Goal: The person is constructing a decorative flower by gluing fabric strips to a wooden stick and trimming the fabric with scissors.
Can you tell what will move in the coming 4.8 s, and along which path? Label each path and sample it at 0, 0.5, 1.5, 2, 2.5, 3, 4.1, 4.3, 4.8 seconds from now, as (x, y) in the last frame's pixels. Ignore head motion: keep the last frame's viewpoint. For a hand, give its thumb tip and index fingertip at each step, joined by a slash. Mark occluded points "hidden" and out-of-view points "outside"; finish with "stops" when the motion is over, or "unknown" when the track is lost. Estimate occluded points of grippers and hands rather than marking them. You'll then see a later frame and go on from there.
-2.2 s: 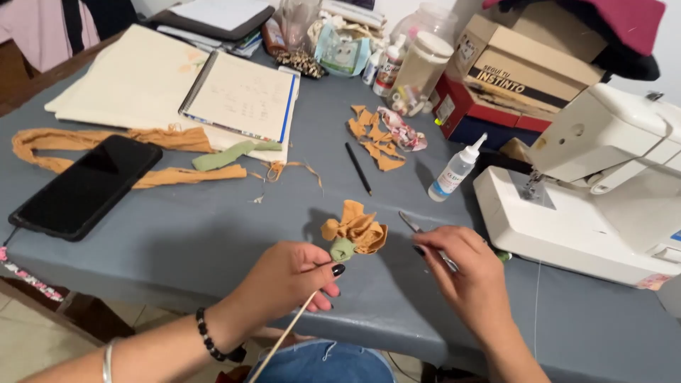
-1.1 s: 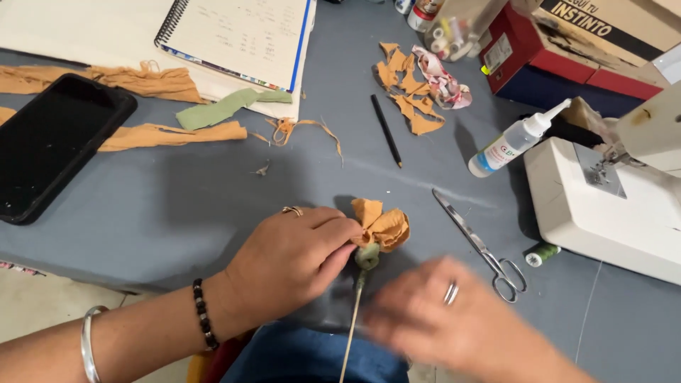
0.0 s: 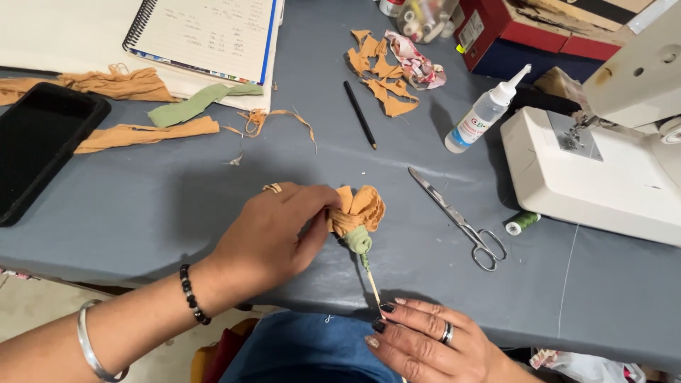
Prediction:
orange fabric flower on a wooden stick: (358, 238) (349, 256) (340, 266) (344, 259) (341, 267) (352, 276) (355, 268) (346, 268) (344, 267)
clear glue bottle with white nozzle: (479, 117) (479, 117) (479, 117) (479, 117) (479, 117) (479, 117) (481, 114) (482, 96) (415, 246)
left hand: (322, 217)/(335, 209) (337, 205)/(324, 204) (326, 268)/(323, 277) (319, 264)/(331, 271) (320, 268)/(323, 274) (347, 283)/(351, 270) (353, 276)/(356, 262) (353, 279)/(354, 260) (354, 276)/(352, 256)
right hand: (380, 347)/(371, 345) (331, 365)/(311, 374) (382, 269)/(367, 256) (369, 256)/(360, 238) (375, 268)/(361, 261) (377, 280)/(366, 270) (469, 124)/(492, 99) (463, 124)/(473, 101) (441, 255)/(422, 220)

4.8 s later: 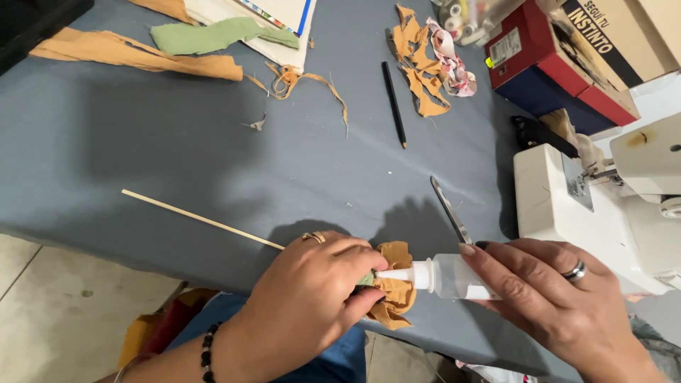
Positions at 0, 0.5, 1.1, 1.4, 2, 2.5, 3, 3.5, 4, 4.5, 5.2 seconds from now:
orange fabric flower on a wooden stick: (368, 280) (373, 282) (374, 284) (368, 280) (388, 286) (383, 288) (366, 286) (374, 290) (393, 322) (368, 282) (364, 279)
clear glue bottle with white nozzle: (460, 277) (448, 280) (447, 287) (447, 288) (447, 294) (447, 292) (443, 293) (447, 294) (485, 287) (483, 285) (490, 288)
left hand: (379, 292)/(380, 269) (379, 290)/(378, 275) (376, 294)/(377, 275) (373, 298)/(374, 275) (342, 284)/(346, 305) (374, 279)/(379, 269) (325, 284)/(363, 272) (374, 287)/(376, 273) (432, 313)/(442, 270) (367, 298)/(371, 265) (362, 291)/(367, 266)
right hand: (477, 289)/(469, 250) (481, 295)/(460, 254) (451, 315)/(460, 256) (458, 319)/(462, 257) (485, 312)/(460, 268) (465, 315)/(459, 263) (448, 319)/(452, 269) (455, 321)/(461, 268) (527, 337)/(562, 247) (588, 287)/(510, 265) (600, 299)/(516, 278)

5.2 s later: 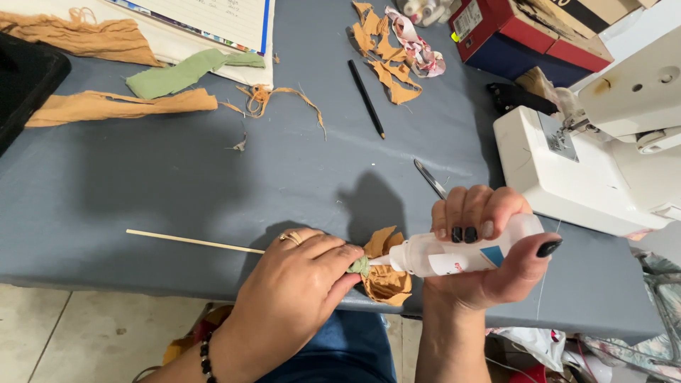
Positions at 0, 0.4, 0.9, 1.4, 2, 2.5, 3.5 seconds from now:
clear glue bottle with white nozzle: (460, 251) (463, 256) (466, 265) (459, 264) (500, 237) (592, 152) (469, 116)
left hand: (360, 276)/(361, 254) (361, 277)/(359, 255) (360, 278)/(359, 256) (359, 278)/(359, 254) (357, 278)/(361, 251) (358, 278)/(360, 249) (348, 278)/(368, 241)
right hand: (550, 242)/(486, 238) (552, 259)/(490, 246) (539, 284)/(486, 260) (523, 277)/(474, 258) (600, 233)/(548, 217) (641, 179)/(592, 157) (472, 166)/(483, 140)

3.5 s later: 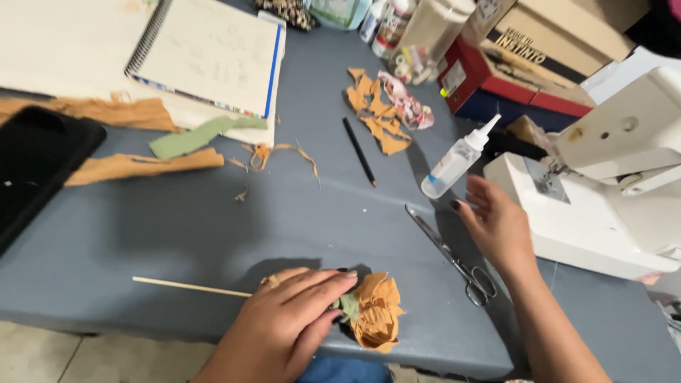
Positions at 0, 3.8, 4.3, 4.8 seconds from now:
orange fabric flower on a wooden stick: (348, 307) (370, 285) stops

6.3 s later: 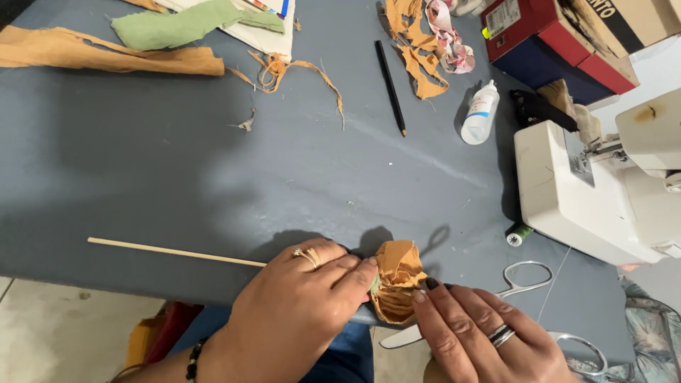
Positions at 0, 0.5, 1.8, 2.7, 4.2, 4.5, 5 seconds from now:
metal scissors: (468, 306) (462, 309) (499, 337) (462, 326) (457, 318) (496, 336) (487, 318)
left hand: (352, 285)/(372, 264) (353, 283)/(372, 266) (375, 306)/(371, 268) (374, 300)/(368, 265) (367, 291)/(371, 271) (373, 306)/(373, 273) (376, 302)/(375, 273)
right hand: (448, 327)/(419, 298) (421, 332)/(410, 297) (447, 347)/(440, 322) (416, 336)/(415, 309) (406, 324)/(407, 301) (447, 346)/(440, 322) (430, 333)/(431, 308)

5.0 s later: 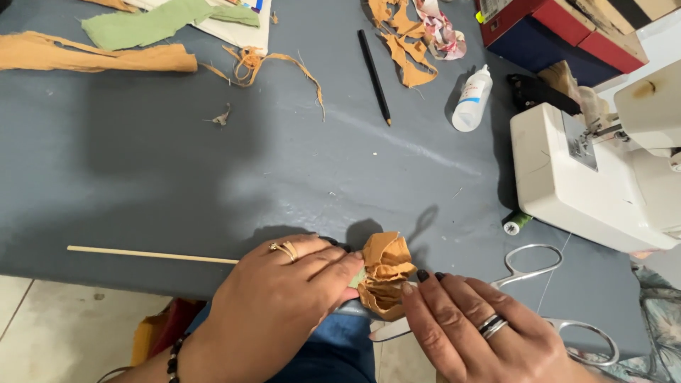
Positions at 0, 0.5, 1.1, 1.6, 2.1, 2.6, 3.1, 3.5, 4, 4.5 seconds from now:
metal scissors: (466, 301) (443, 292) (468, 295) (460, 287) (440, 270) (485, 293) (489, 288) (471, 275) (445, 258) (463, 278)
left hand: (357, 289)/(356, 260) (337, 275)/(358, 259) (357, 284)/(358, 259) (359, 276)/(360, 257) (341, 270)/(358, 253) (358, 287)/(361, 262) (356, 276)/(358, 269) (354, 274)/(356, 267) (350, 267)/(353, 267) (352, 291)/(347, 290)
right hand: (410, 318)/(409, 292) (397, 309)/(392, 284) (420, 304)/(416, 283) (415, 306)/(406, 281) (402, 300)/(390, 269) (433, 320)/(423, 288) (439, 334)/(424, 281) (420, 325)/(411, 275) (417, 283)/(397, 264) (432, 306)/(398, 281)

